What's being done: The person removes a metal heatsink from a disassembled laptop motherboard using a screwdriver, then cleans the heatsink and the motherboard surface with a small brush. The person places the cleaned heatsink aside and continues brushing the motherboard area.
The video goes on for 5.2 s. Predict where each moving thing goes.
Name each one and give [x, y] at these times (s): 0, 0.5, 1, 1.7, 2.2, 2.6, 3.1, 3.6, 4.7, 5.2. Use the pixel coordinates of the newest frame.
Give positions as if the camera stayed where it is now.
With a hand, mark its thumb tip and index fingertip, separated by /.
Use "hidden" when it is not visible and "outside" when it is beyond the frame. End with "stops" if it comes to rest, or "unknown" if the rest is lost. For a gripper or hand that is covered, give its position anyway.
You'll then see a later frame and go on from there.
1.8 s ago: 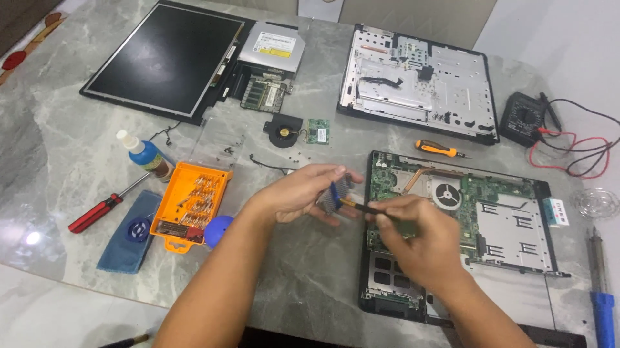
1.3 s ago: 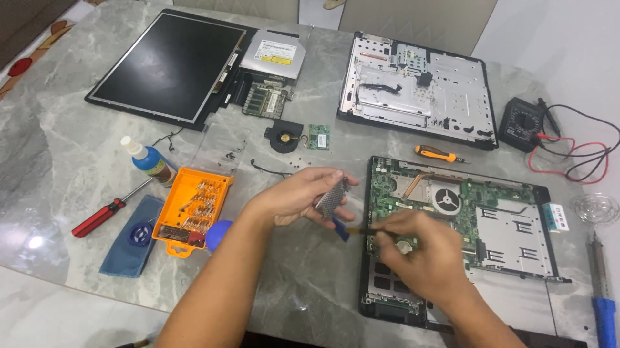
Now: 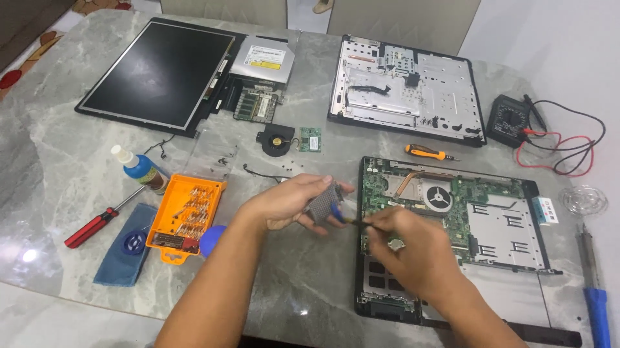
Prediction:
small blue-bristled brush: [360, 223] [367, 204] [364, 219] [392, 204] [353, 242] [347, 253] [353, 244] [370, 210] [363, 214] [357, 217]
small silver finned heatsink: [324, 203] [326, 207] [323, 205] [328, 203] [337, 198] [336, 201] [334, 200] [330, 204] [324, 199] [324, 196]
left hand: [333, 177]/[354, 192] [336, 181]/[347, 203] [333, 179]/[351, 195] [337, 196]/[348, 186] [330, 184]/[345, 176] [329, 185]/[346, 179] [328, 184]/[343, 181] [343, 175]/[363, 191] [333, 165]/[353, 181] [333, 168]/[350, 184]
right hand: [370, 234]/[374, 228] [392, 220]/[404, 225] [374, 231]/[379, 227] [418, 220]/[432, 222] [360, 251]/[360, 246] [355, 259]/[350, 251] [369, 254]/[365, 256] [403, 230]/[414, 229] [389, 229]/[402, 233] [390, 228]/[404, 238]

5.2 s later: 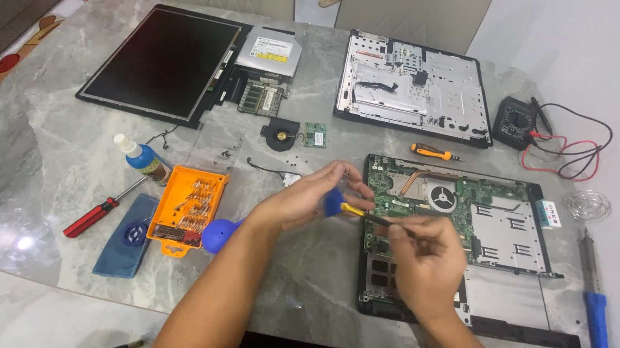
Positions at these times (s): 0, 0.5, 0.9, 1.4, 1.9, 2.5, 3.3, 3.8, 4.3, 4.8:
small blue-bristled brush: [366, 216] [374, 244] [309, 277] [304, 278] stops
small silver finned heatsink: [331, 193] [323, 172] [316, 160] [339, 186] [335, 179] [337, 139] [336, 138] [334, 138] stops
left hand: [342, 165]/[358, 182] [312, 138]/[341, 148] [324, 159]/[313, 139] [350, 188]/[340, 158] [335, 179]/[323, 145] [299, 138]/[283, 117] [296, 135]/[281, 114] [296, 134]/[280, 114] [296, 135]/[281, 114] [300, 137]/[285, 116]
right hand: [398, 228]/[411, 238] [399, 241]/[405, 239] [329, 287]/[345, 285] [349, 225]/[361, 188] [343, 201]/[341, 176] [345, 154]/[344, 141] [335, 148]/[329, 123] [315, 150]/[312, 114] [339, 153]/[335, 130] [340, 157]/[335, 137]

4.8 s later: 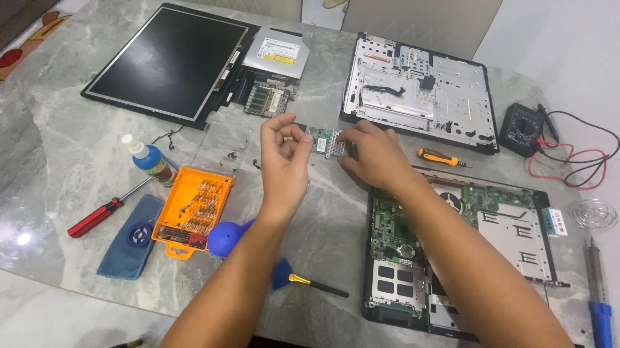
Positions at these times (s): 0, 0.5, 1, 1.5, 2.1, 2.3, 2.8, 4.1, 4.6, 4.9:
small blue-bristled brush: [310, 282] [312, 283] [331, 297] [581, 250] [556, 276] [562, 279] [566, 280] [449, 231] [411, 234] [453, 227]
laptop base with green motherboard: [460, 249] [460, 249] [460, 249] [460, 249] [457, 250] [463, 249] [450, 222] [450, 221] [457, 222] [457, 221]
left hand: [307, 139]/[293, 118] [312, 141]/[301, 122] [360, 182]/[362, 171] [381, 212]/[365, 184] [381, 212]/[370, 183] [391, 209]/[379, 182] [366, 175]/[357, 148] [375, 196]/[356, 150] [369, 181]/[359, 149] [370, 182]/[359, 149]
right hand: [346, 160]/[341, 140] [321, 303]/[334, 275] [344, 311]/[348, 301] [599, 270]/[580, 270] [581, 293]/[568, 276] [586, 298]/[564, 280] [590, 293]/[563, 270] [461, 247]/[459, 240] [433, 253]/[424, 240] [471, 248]/[461, 244]

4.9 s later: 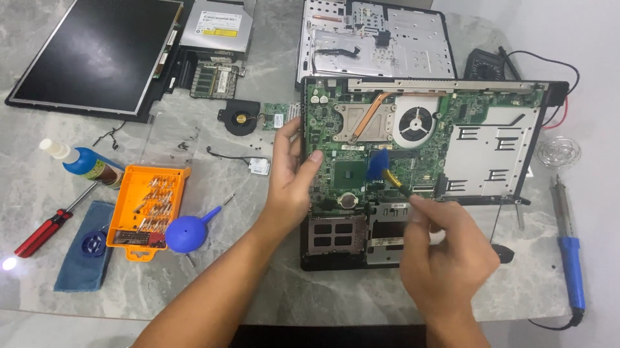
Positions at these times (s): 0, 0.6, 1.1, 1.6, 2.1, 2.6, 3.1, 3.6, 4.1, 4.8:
small blue-bristled brush: [401, 187] [386, 185] [371, 203] [378, 224] [384, 208] [473, 246] [484, 251] [518, 245] hidden hidden
laptop base with green motherboard: [415, 180] [415, 179] [416, 180] [415, 179] [415, 179] [416, 180] [420, 185] [414, 186] [408, 189] [402, 197]
left hand: [318, 152]/[306, 119] [319, 153]/[306, 119] [320, 153]/[307, 119] [320, 153]/[307, 119] [319, 151]/[307, 119] [324, 154]/[310, 118] [340, 164]/[313, 123] [335, 161]/[309, 127] [331, 162]/[304, 135] [312, 163]/[313, 169]
right hand: [426, 205]/[416, 202] [399, 212]/[399, 208] [378, 231]/[382, 220] [395, 221]/[387, 230] [419, 234]/[406, 219] [529, 214]/[489, 227] [486, 211]/[491, 236] [489, 223]/[517, 243] [474, 228]/[499, 247] [490, 223]/[501, 247]

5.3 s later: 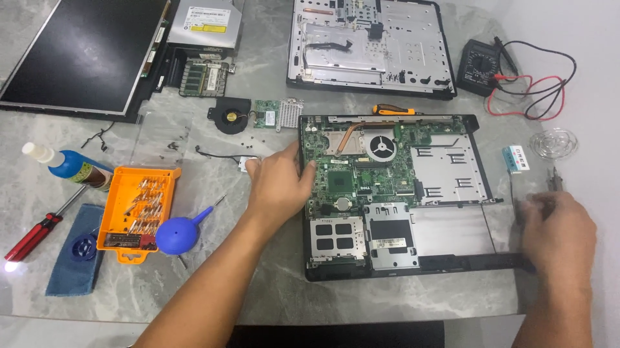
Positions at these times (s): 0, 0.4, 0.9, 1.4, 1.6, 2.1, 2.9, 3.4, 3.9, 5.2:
thin metal tweezers: [512, 191] [505, 187] [502, 194] [366, 179] [361, 169] [363, 152] [357, 176] [356, 178] hidden hidden
left hand: [311, 162]/[308, 157] [304, 162]/[307, 157] [316, 162]/[306, 159] [325, 203]/[332, 199] [327, 204]/[329, 198] [341, 188]/[334, 191] [331, 198]/[331, 198] stops
right hand: [527, 204]/[538, 201] [511, 189]/[521, 190] [519, 179]/[522, 178] [372, 199]/[361, 186] [365, 191]/[351, 183] [362, 180]/[361, 172] [352, 199]/[346, 197] [351, 200]/[344, 198] [355, 202]/[353, 197] [353, 203]/[354, 200]

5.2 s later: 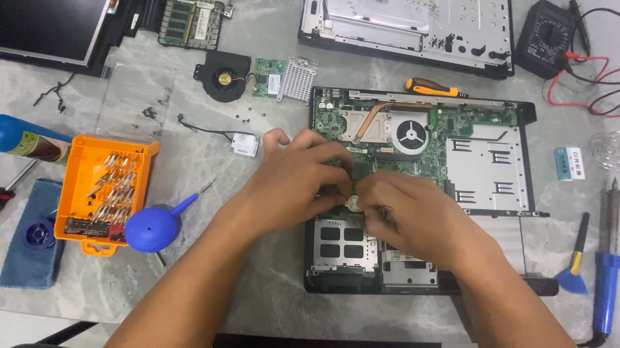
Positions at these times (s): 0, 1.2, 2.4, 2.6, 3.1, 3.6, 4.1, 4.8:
silver coin cell battery: [353, 203] hidden [367, 162] [351, 155] [343, 144] [275, 102] [283, 134] [292, 173]
thin metal tweezers: hidden [436, 134] [439, 132] [447, 131] [461, 129] [498, 139] [503, 151] [518, 141]
left hand: [339, 196]/[340, 202] [359, 220]/[355, 224] [364, 175]/[362, 140] [354, 166]/[358, 148] [334, 144]/[340, 142] [271, 104]/[277, 101] [277, 168]/[281, 160] [277, 121]/[295, 105]
right hand: [369, 210]/[372, 209] [412, 170]/[406, 160] [387, 190]/[394, 162] [397, 181]/[397, 160] [429, 164]/[414, 146] [451, 156]/[449, 148] [449, 173]/[448, 170] [510, 158]/[513, 136]

